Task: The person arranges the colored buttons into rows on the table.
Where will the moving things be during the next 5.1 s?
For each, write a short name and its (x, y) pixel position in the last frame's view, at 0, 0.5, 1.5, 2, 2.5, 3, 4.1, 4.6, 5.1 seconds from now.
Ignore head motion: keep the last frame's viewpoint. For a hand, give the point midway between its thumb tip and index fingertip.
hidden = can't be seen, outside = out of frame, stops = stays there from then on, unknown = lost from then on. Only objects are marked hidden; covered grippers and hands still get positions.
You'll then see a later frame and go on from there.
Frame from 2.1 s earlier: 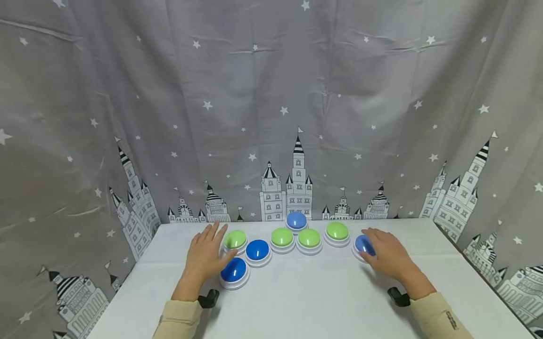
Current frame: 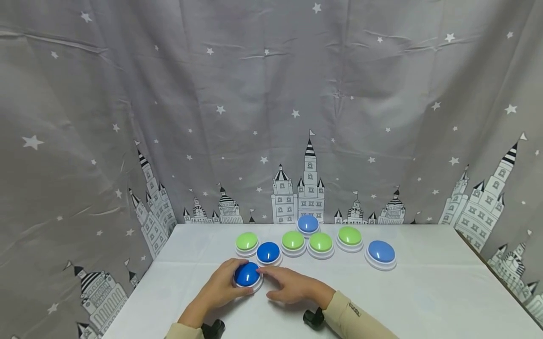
dark blue button: (248, 277) (254, 294) (252, 320) stops
dark blue button: (269, 254) (269, 254) (269, 254) (269, 254) (269, 254) (269, 254) (263, 258) (259, 264) (259, 274)
left hand: (241, 273) (249, 290) (248, 318) (249, 314) (245, 267) (249, 255) (252, 255) (248, 262) (248, 271)
right hand: (252, 282) (259, 299) (259, 328) (261, 318) (265, 283) (267, 262) (261, 267) (259, 275) (258, 283)

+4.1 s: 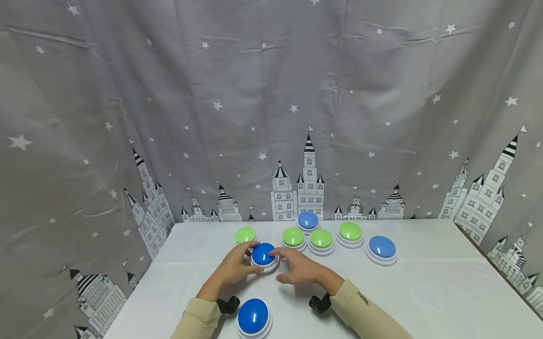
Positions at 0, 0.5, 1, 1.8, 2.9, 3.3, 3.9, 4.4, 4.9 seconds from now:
dark blue button: (264, 256) (260, 263) (260, 273) (259, 280) stops
left hand: (252, 253) (249, 260) (248, 270) (248, 279) (246, 279) (236, 262) (230, 248) (234, 237) (235, 237)
right hand: (262, 266) (260, 273) (259, 282) (259, 291) (261, 291) (258, 269) (253, 248) (247, 241) (245, 242)

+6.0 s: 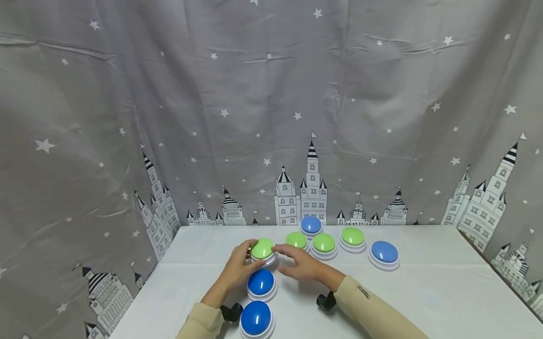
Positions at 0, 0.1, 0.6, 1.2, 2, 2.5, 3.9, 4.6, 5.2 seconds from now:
green button: (263, 250) (263, 252) (265, 261) (275, 272) (291, 299) (292, 310) (294, 320) stops
left hand: (252, 249) (253, 251) (255, 258) (263, 270) (279, 297) (279, 309) (282, 320) (284, 300) (286, 258)
right hand: (264, 257) (266, 260) (270, 270) (280, 282) (299, 312) (302, 324) (303, 333) (305, 322) (307, 276)

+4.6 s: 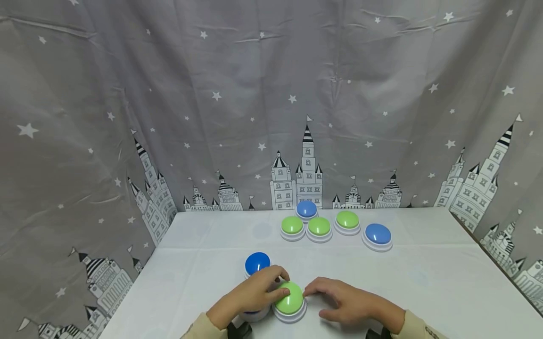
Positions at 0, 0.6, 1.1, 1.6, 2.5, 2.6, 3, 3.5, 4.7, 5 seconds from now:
green button: (292, 227) (292, 227) (293, 227) (292, 227) (290, 232) (290, 234) (290, 243) (288, 248) (288, 264) (289, 265)
left hand: (280, 283) (281, 243) (280, 228) (281, 225) (279, 229) (279, 230) (278, 239) (277, 246) (277, 263) (278, 264)
right hand: (300, 302) (302, 260) (295, 241) (292, 238) (292, 242) (291, 243) (290, 247) (290, 255) (290, 269) (291, 271)

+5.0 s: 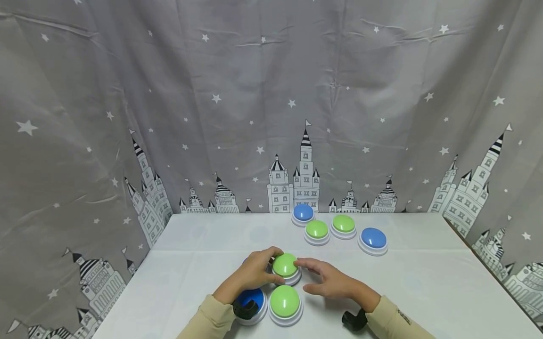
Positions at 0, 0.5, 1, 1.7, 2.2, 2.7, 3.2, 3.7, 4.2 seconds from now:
left hand: (275, 266) (274, 267) (275, 268) (276, 261) (291, 240) (301, 234) (304, 231) stops
right hand: (288, 273) (287, 275) (289, 276) (290, 272) (306, 252) (315, 241) stops

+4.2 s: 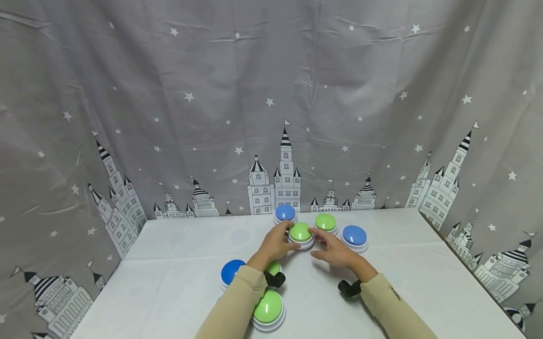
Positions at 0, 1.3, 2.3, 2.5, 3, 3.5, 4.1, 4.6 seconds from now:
green button: (300, 234) (302, 260) (303, 292) (303, 295) (304, 302) stops
left hand: (287, 235) (288, 261) (289, 293) (289, 296) (290, 304) stops
right hand: (299, 240) (306, 269) (310, 303) (311, 306) (314, 310) (316, 313) stops

